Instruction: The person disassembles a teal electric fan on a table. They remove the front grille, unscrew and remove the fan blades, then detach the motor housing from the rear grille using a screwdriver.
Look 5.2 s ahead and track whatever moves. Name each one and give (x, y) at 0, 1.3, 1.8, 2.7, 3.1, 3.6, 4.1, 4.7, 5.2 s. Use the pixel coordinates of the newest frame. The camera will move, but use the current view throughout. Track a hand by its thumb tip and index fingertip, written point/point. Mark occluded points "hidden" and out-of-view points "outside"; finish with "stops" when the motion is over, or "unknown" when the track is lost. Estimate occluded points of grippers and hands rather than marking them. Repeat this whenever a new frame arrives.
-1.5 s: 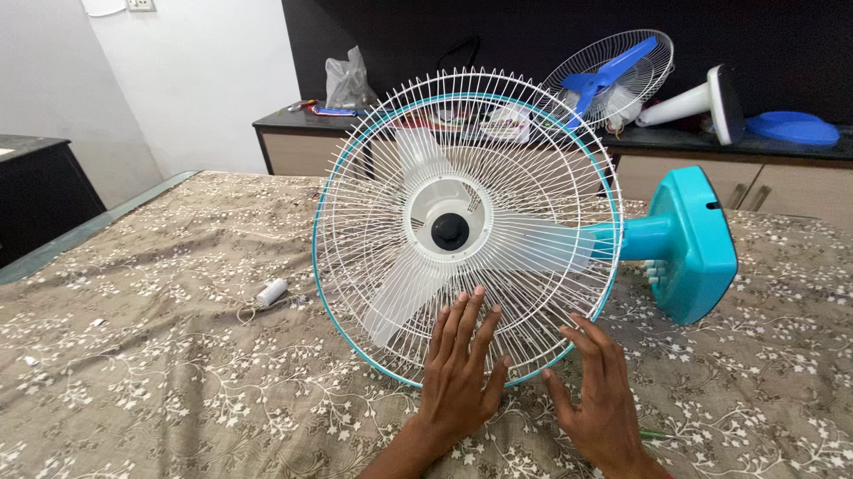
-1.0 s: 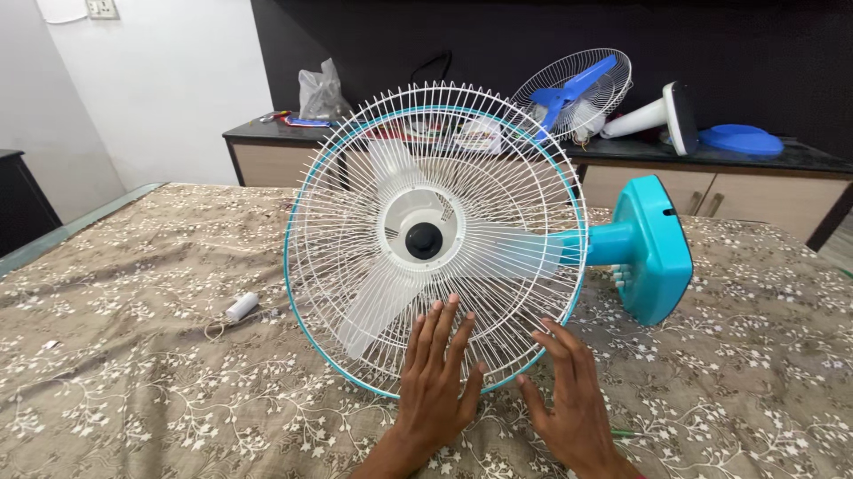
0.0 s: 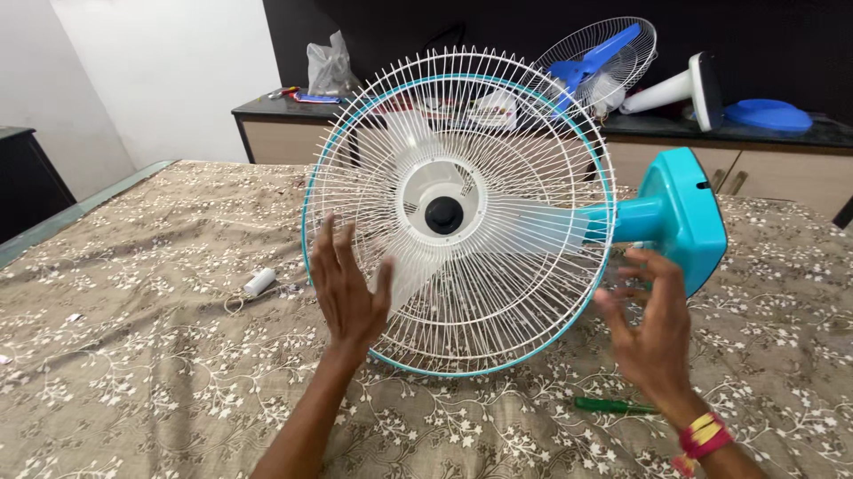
green screwdriver: (610, 406) (610, 406) (610, 406) (610, 406) (610, 406) (598, 404) (735, 251) (740, 213) (636, 144)
left hand: (388, 258)/(348, 225) (333, 230)/(294, 220) (339, 230)/(298, 222) (341, 229)/(300, 222) (343, 227)/(293, 218) (359, 227)/(302, 206) (557, 374)/(577, 304) (544, 364)/(566, 297) (545, 371)/(563, 299)
right hand: (597, 289)/(632, 253) (585, 217)/(614, 180) (585, 213)/(612, 179) (579, 223)/(610, 191) (650, 212)/(678, 198) (623, 410)/(603, 391) (733, 233)/(756, 201) (725, 202)/(737, 207) (633, 130)/(628, 112)

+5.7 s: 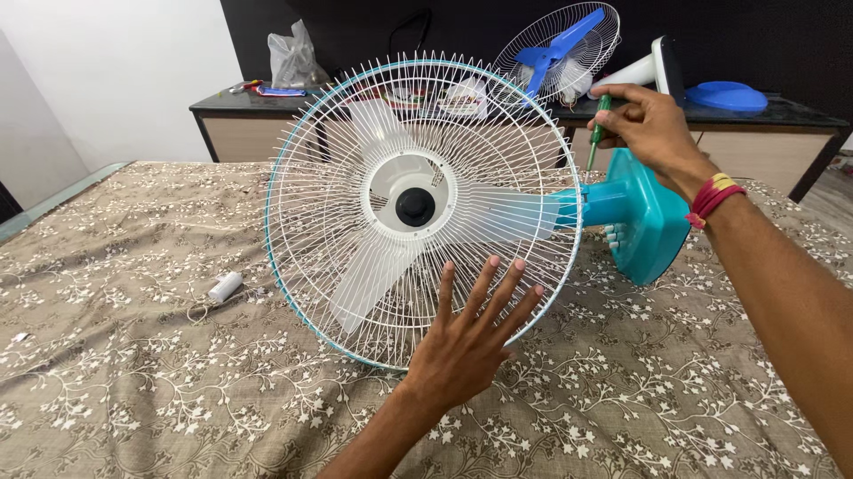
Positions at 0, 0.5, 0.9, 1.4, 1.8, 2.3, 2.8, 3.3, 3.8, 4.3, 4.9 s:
green screwdriver: (597, 129) (582, 134) (583, 135) (581, 136) (579, 137) (583, 136) (584, 135) (582, 132) (591, 132) (594, 142) (585, 146)
left hand: (519, 363)/(534, 292) (522, 361)/(538, 292) (522, 362)/(538, 293) (521, 365)/(536, 294) (515, 368)/(536, 295) (517, 366)/(537, 295) (519, 367)/(539, 295) (520, 365)/(538, 294) (514, 364)/(537, 296) (434, 248)/(390, 207) (298, 220)/(266, 238)
right hand: (601, 114)/(592, 93) (581, 129)/(577, 90) (578, 133)/(578, 101) (575, 136)/(580, 95) (572, 131)/(578, 101) (575, 135)/(583, 104) (579, 128)/(572, 101) (583, 129)/(586, 89) (595, 122)/(586, 93) (557, 143)/(572, 143) (550, 146)/(561, 138)

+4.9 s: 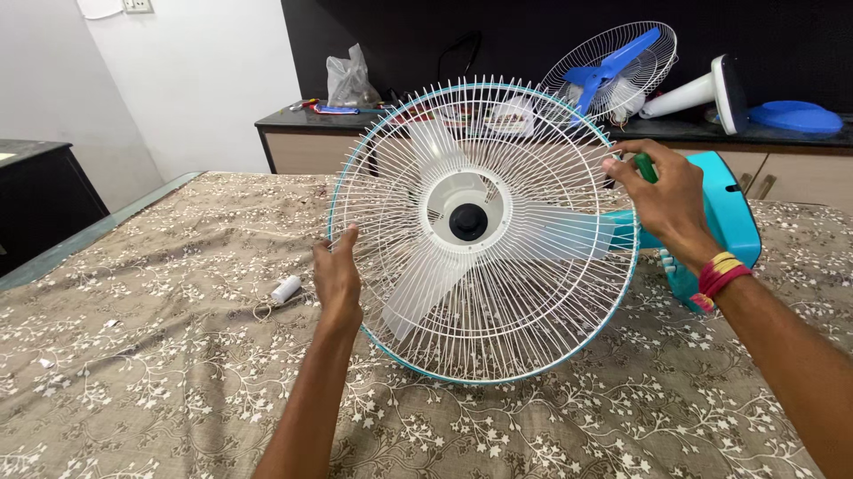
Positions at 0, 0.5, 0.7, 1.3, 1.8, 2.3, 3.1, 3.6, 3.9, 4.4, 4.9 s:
white wire front grille: (476, 218) (476, 218) (475, 218) (474, 221) (456, 219) (456, 212) (412, 187) (272, 219) (166, 202) (142, 296) (168, 308)
green screwdriver: (645, 168) (649, 164) (647, 163) (649, 161) (641, 179) (624, 163) (615, 149) (467, 189) (395, 189) (262, 325) (268, 328)
left hand: (355, 230)/(322, 246) (358, 217)/(327, 237) (364, 217)/(337, 229) (378, 232)/(350, 218) (376, 224)/(342, 198) (362, 218)/(336, 202) (297, 194)/(266, 177) (117, 217)/(64, 194) outside outside outside/(15, 377)
right hand: (607, 166)/(618, 158) (606, 167)/(611, 157) (602, 167)/(611, 161) (627, 184)/(614, 164) (601, 204)/(602, 170) (574, 186)/(611, 153) (544, 166)/(576, 122) (403, 210)/(436, 196) (317, 235)/(378, 197) (240, 343)/(248, 311) (281, 333)/(262, 310)

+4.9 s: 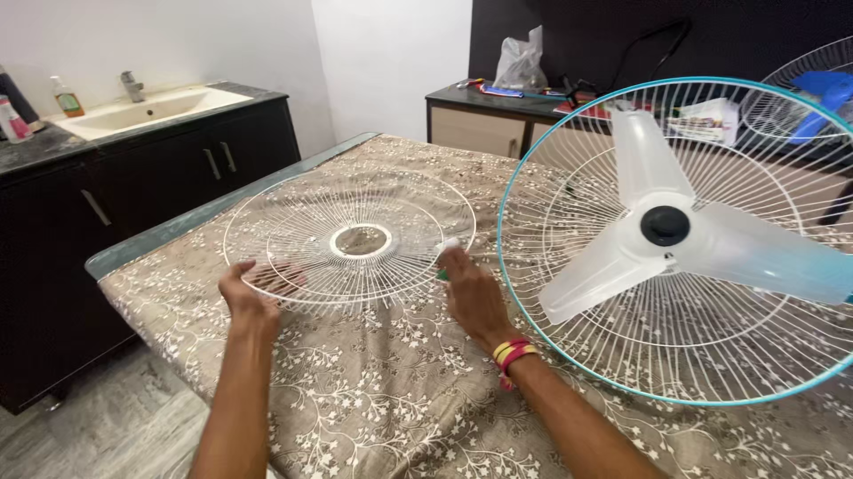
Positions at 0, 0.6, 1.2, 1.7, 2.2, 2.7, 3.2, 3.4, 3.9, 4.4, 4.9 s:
white wire front grille: (356, 239) (338, 228) stops
green screwdriver: (444, 275) (452, 300) (482, 330) (607, 354) (780, 421) outside outside outside (813, 289) (774, 381) (734, 476)
white capacitor with wires: (449, 246) (449, 246) (445, 247) (471, 226) (729, 418) outside outside outside outside outside outside
left hand: (247, 265)/(263, 260) (291, 257)/(262, 281) (435, 264)/(433, 256) (467, 222)/(468, 217) (724, 318)/(719, 316) (714, 380)/(720, 377) (603, 285)/(605, 281) (547, 259)/(543, 249) (624, 294)/(586, 234) (675, 299)/(606, 226) (678, 295)/(622, 227)
right hand: (451, 282)/(444, 258) (467, 303)/(449, 289) (473, 340)/(476, 323) (567, 350)/(569, 351) (760, 424)/(729, 404) outside outside outside (750, 278)/(775, 293) (678, 450)/(686, 443) (666, 292)/(684, 270)

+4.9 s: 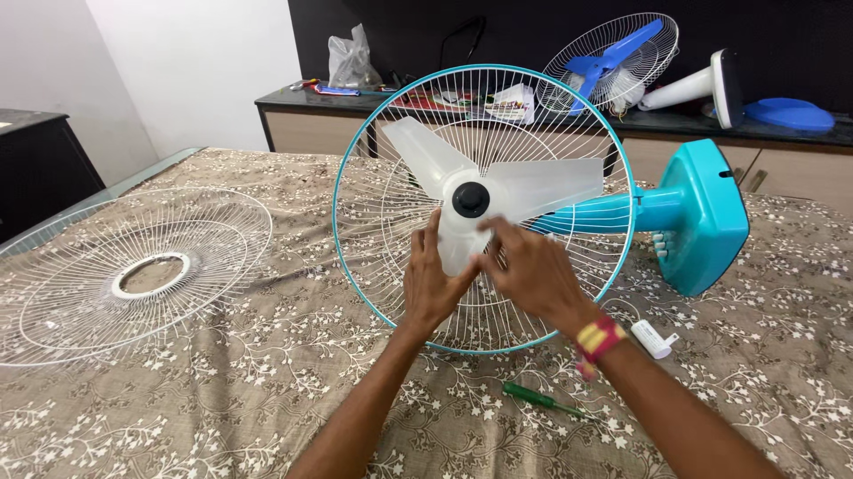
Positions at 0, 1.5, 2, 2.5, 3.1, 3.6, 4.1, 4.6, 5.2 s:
left hand: (487, 259)/(434, 207) (454, 240)/(438, 188) (437, 245)/(437, 188) (410, 231)/(432, 193) (413, 236)/(422, 188) (425, 243)/(410, 186) (419, 261)/(406, 201) (431, 264)/(412, 211) (419, 266)/(413, 225)
right hand: (472, 260)/(484, 236) (458, 204)/(474, 197) (453, 204)/(474, 196) (450, 210)/(477, 195) (450, 211)/(475, 199) (449, 212)/(475, 199) (452, 207)/(476, 202) (455, 196)/(484, 190) (453, 203)/(476, 196)

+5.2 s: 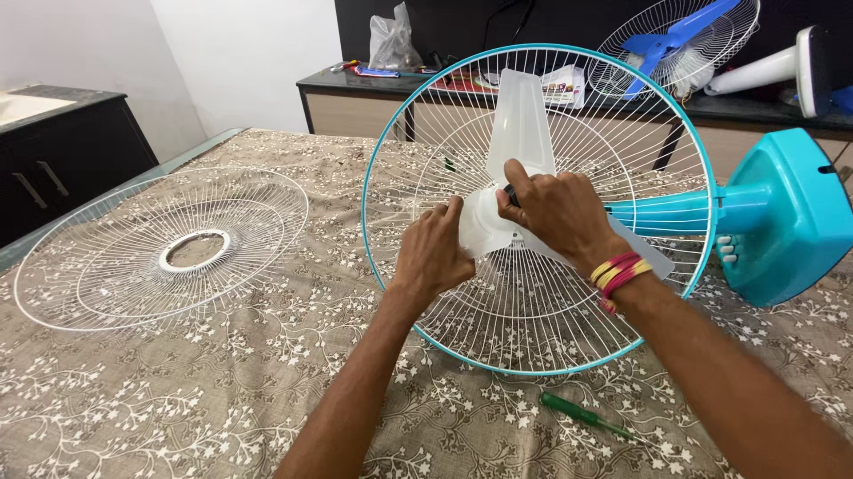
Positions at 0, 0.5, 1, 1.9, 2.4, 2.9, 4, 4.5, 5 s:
translucent three-blade propeller: (514, 204) (516, 204) (514, 209) (518, 201) (520, 203) (539, 216) stops
black blade cap: (513, 196) (515, 196) (516, 195) (518, 193) (520, 197) (538, 212) stops
left hand: (456, 257)/(453, 215) (442, 252)/(451, 202) (467, 266)/(452, 214) (487, 224)/(456, 175) (427, 206)/(399, 183) (376, 195)/(379, 231) (539, 256)/(512, 191) stops
right hand: (498, 193)/(523, 187) (496, 200)/(535, 184) (505, 185)/(541, 201) (495, 196)/(537, 190) (501, 205)/(528, 181) (520, 222)/(547, 196) (528, 245)/(548, 200) (537, 247)/(560, 202) (535, 253)/(558, 192)

